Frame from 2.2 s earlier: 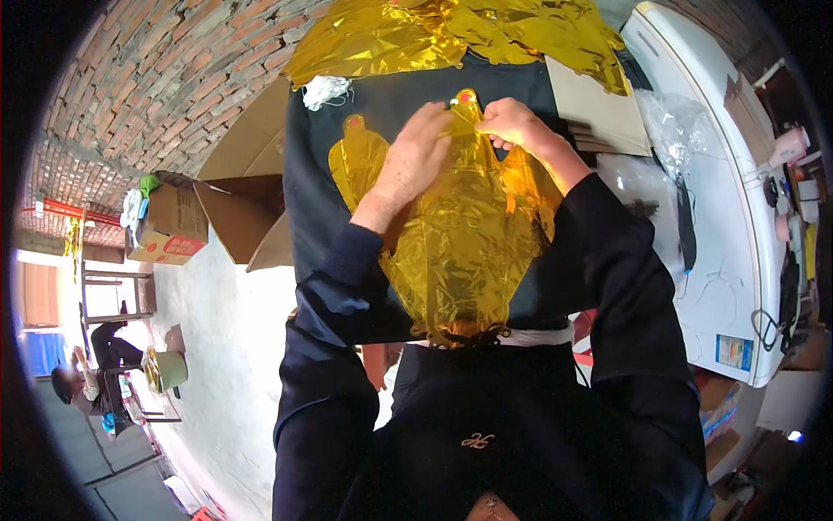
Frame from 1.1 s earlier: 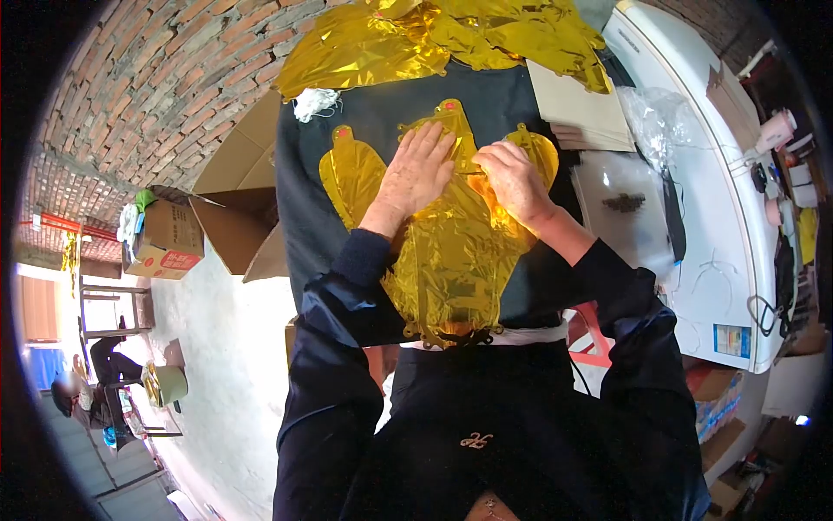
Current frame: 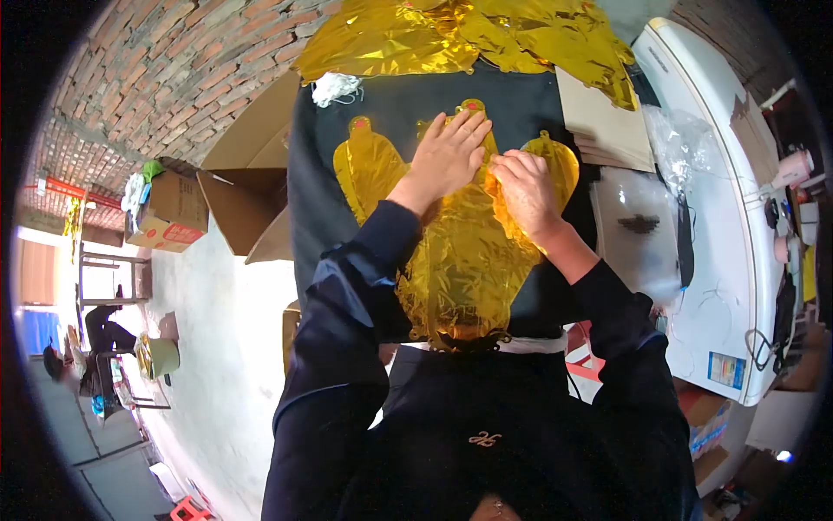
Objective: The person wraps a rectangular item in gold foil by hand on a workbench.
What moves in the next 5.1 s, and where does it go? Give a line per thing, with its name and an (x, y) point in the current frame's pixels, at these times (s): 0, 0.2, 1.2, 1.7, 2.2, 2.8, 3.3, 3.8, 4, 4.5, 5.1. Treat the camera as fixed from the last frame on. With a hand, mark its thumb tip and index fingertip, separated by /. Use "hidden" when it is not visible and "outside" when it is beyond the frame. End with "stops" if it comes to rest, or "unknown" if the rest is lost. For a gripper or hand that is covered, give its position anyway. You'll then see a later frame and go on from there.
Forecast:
gold foil crown-shaped balloon: (465, 228) (463, 226) (462, 226) (464, 228) (466, 232) (469, 241) (467, 240) (464, 242) (465, 241) (453, 243) (452, 242)
left hand: (481, 150)/(487, 121) (467, 135)/(468, 105) (431, 180)/(435, 155) (448, 177)/(450, 149) (475, 191)/(477, 158) unknown
right hand: (500, 179)/(494, 168) (499, 179)/(493, 167) (479, 132)/(493, 128) (479, 136)/(487, 135) (479, 130)/(490, 125) (547, 209)/(580, 182) (545, 189)/(555, 185) (526, 225)/(547, 208) (527, 224)/(542, 222) (484, 236)/(495, 218) unknown

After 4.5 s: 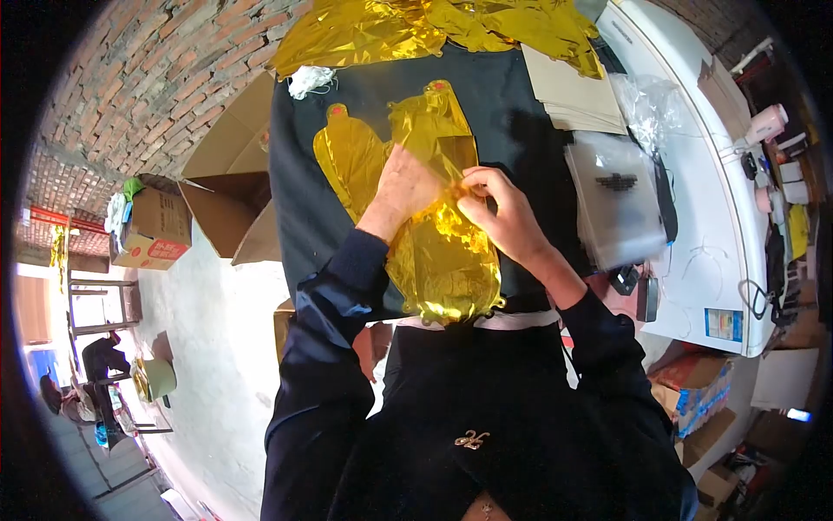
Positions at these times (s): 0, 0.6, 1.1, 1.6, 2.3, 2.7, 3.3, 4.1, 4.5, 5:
left hand: (450, 175)/(446, 144) (448, 171)/(451, 145) (448, 163)/(450, 136) (432, 117)/(435, 94) (458, 159)/(459, 134) (456, 155)/(467, 128) (460, 163)/(463, 139) (453, 162)/(464, 138) stops

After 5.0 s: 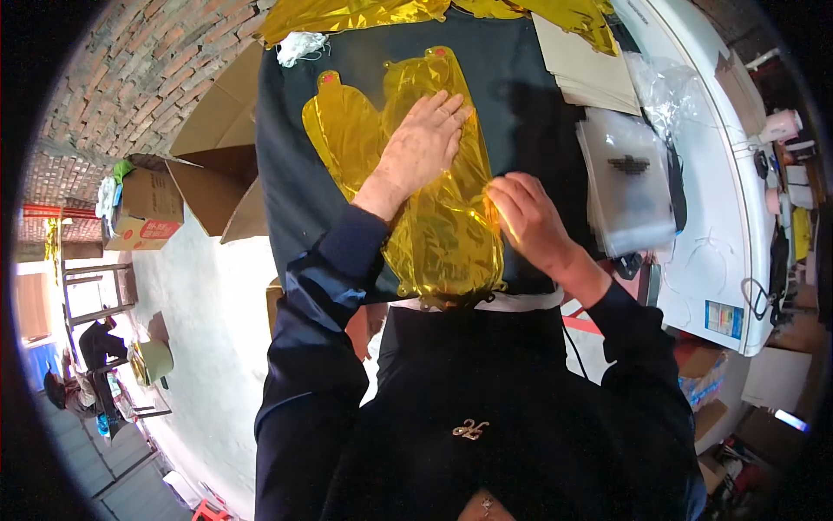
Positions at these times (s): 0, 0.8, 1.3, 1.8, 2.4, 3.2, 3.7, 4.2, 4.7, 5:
gold foil crown-shaped balloon: (437, 189) (439, 188) (428, 185) (423, 180) (428, 176) (443, 180) stops
left hand: (456, 134)/(468, 108) (458, 134)/(462, 103) (400, 114)/(390, 71) (345, 155)/(328, 142) (377, 133)/(385, 121) (448, 155)/(441, 119) (449, 165)/(434, 125) (421, 150)/(415, 114) (403, 142)/(390, 112) (404, 144)/(387, 115)
right hand: (502, 210)/(493, 191) (467, 117)/(469, 109) (461, 133)/(460, 115) (450, 131)/(446, 118) (449, 132)/(445, 119) (438, 131)/(451, 107) (438, 134)/(449, 109) (447, 132)/(457, 116) stops

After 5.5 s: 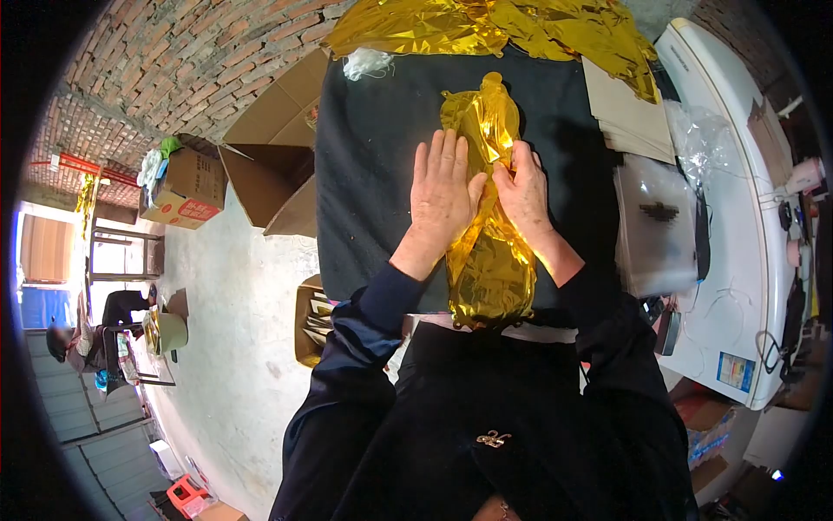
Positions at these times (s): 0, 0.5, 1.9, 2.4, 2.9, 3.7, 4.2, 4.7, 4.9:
left hand: (481, 176)/(460, 138) (490, 181)/(473, 143) (491, 181)/(469, 141) (491, 191)/(464, 148) (493, 242)/(471, 192) (504, 200)/(490, 155) (501, 197)/(481, 151) (497, 197)/(475, 149) (497, 198)/(475, 148)
right hand: (497, 163)/(507, 150) (498, 159)/(508, 145) (459, 132)/(442, 113) (455, 138)/(442, 116) (452, 141)/(441, 116) (460, 129)/(447, 110) (509, 109)/(510, 103) (506, 112)/(508, 109) (502, 111)/(505, 110)

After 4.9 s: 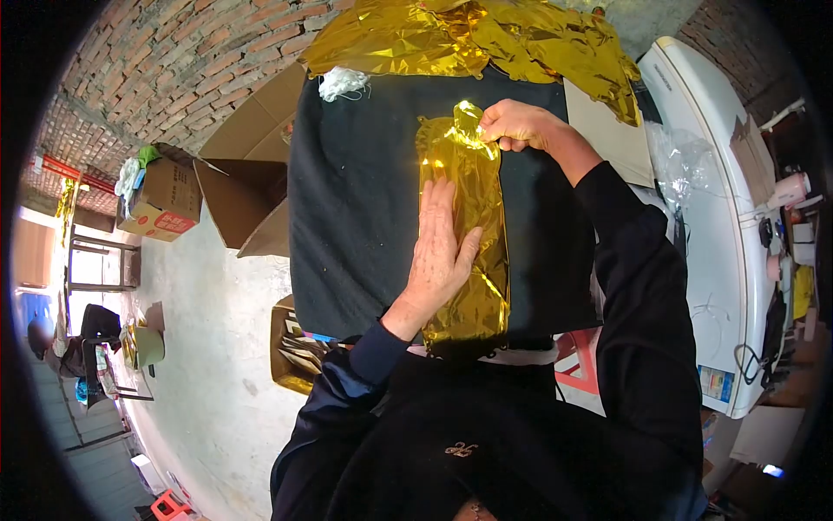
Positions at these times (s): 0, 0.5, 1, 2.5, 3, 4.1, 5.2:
left hand: (472, 231)/(450, 181) (471, 232)/(451, 181) (472, 235)/(464, 189) (483, 239)/(476, 204) (483, 241)/(473, 208) (473, 241)/(470, 194) (481, 209)/(489, 168)
right hand: (479, 137)/(483, 136) (471, 120)/(477, 121) (472, 123)/(469, 115) (463, 205)/(448, 165) (451, 189)/(433, 152) (482, 223)/(474, 181) (491, 245)/(491, 199)

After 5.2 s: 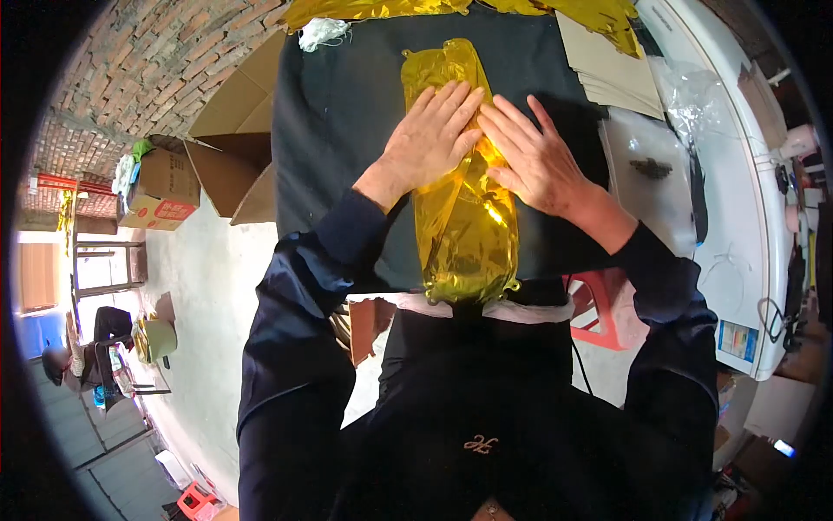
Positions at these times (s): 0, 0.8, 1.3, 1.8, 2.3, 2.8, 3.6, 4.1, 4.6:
gold foil crown-shaped balloon: (461, 169) (461, 182) (458, 176) (459, 177) (459, 179) (461, 170) (455, 153) (455, 167) (459, 131)
left hand: (477, 135)/(481, 91) (479, 137)/(485, 99) (478, 139)/(484, 101) (478, 138)/(485, 100) (478, 138)/(486, 100) (476, 136)/(481, 95) (455, 107)/(462, 79) (394, 200)/(439, 162) (425, 192)/(430, 161)
right hand: (491, 171)/(486, 120) (484, 308)/(452, 247) (450, 305)/(417, 236) (507, 299)/(475, 280) (501, 235)/(483, 210) (483, 190)/(463, 175) (477, 198)/(460, 185) (475, 214)/(460, 192) (474, 167)/(465, 159)

